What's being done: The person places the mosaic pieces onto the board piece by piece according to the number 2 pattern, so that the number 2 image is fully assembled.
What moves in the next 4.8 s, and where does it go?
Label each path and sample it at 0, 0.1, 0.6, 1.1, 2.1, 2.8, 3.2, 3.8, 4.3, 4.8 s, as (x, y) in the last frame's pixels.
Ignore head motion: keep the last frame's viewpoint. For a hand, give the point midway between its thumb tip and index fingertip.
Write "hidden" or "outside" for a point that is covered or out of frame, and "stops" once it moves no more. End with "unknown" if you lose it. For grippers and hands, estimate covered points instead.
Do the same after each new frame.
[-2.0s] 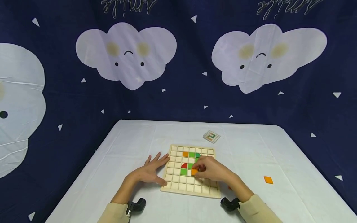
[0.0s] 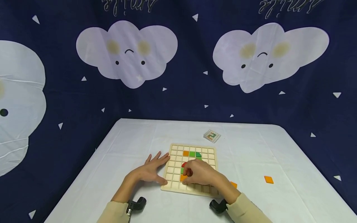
right hand: (184, 181) (184, 181) (188, 175) (196, 172) (214, 170) (228, 176) (231, 181) (234, 188) (235, 185) (232, 183)

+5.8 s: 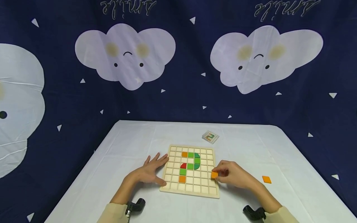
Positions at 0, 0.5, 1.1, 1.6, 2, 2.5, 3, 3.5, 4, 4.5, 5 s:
orange square mosaic tile: (214, 175) (207, 174) (197, 175) (191, 177) stops
right hand: (215, 176) (207, 175) (197, 177) (191, 179) (189, 181) (190, 180) (198, 176) (208, 175) (220, 173) (234, 173) (247, 173)

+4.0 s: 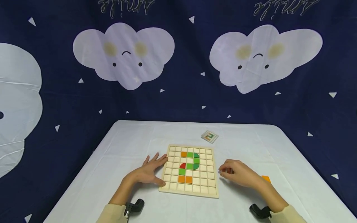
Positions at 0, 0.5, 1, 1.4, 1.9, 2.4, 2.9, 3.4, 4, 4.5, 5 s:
orange square mosaic tile: (266, 179) (266, 179) (266, 179) (266, 179) (266, 179) (266, 179) (265, 179) (262, 178) (252, 176) (243, 172) (234, 171)
right hand: (220, 173) (233, 172) (246, 173) (256, 173) (265, 177) (266, 179) (265, 180) (263, 179) (253, 176) (243, 173) (234, 172)

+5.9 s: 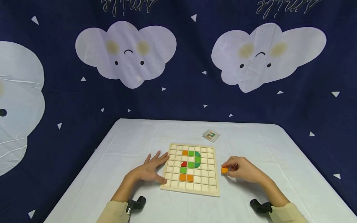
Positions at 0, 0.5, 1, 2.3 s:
orange square mosaic tile: (224, 170) (217, 170) (210, 170) (198, 179)
right hand: (225, 171) (218, 170) (210, 172) (196, 180)

